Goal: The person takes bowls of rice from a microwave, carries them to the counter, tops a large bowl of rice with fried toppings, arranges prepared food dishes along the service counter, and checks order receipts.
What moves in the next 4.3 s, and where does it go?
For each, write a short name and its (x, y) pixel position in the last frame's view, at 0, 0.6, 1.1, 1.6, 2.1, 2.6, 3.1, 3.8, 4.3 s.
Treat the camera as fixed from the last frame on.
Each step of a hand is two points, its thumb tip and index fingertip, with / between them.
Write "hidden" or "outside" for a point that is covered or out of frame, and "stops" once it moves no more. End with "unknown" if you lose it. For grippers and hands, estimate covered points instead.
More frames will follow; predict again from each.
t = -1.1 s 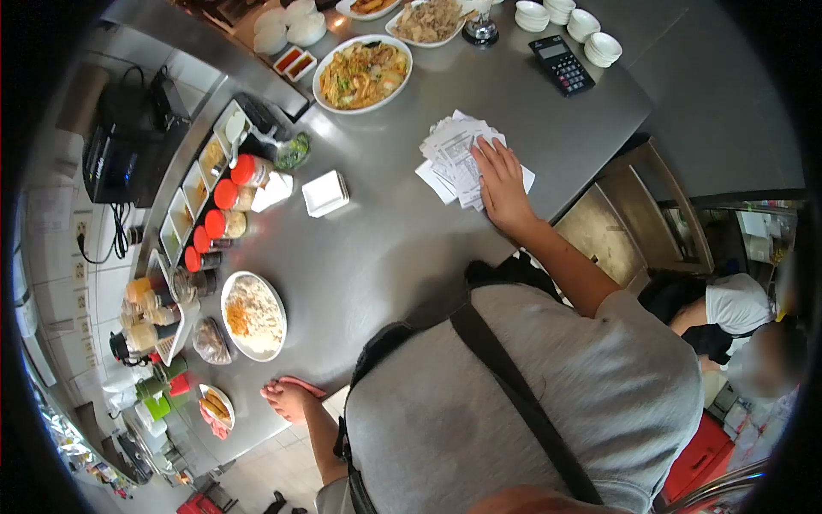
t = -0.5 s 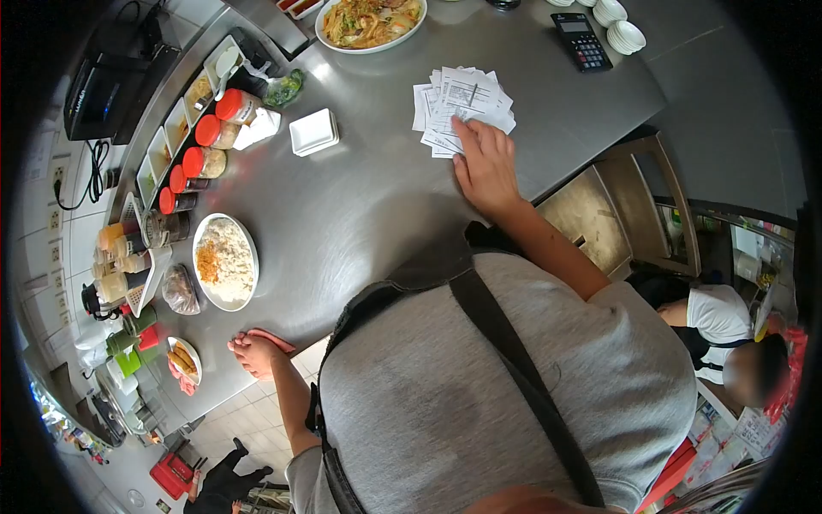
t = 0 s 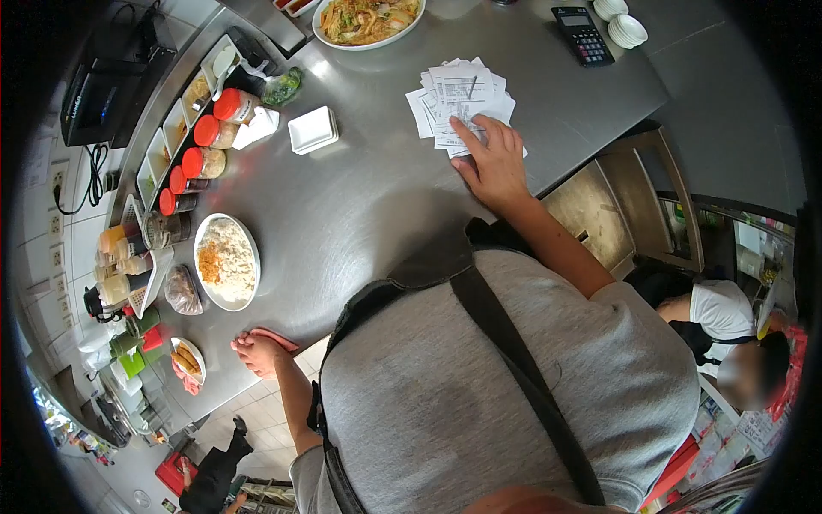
stack of white order receipts: (464, 105) (466, 80) stops
right hand: (459, 158)/(458, 119) (456, 133)/(460, 97) (458, 129)/(462, 93) (458, 135)/(462, 98) (457, 134)/(461, 96) (457, 139)/(454, 104) (456, 140)/(452, 106) (455, 137)/(454, 101) (460, 126)/(457, 105)

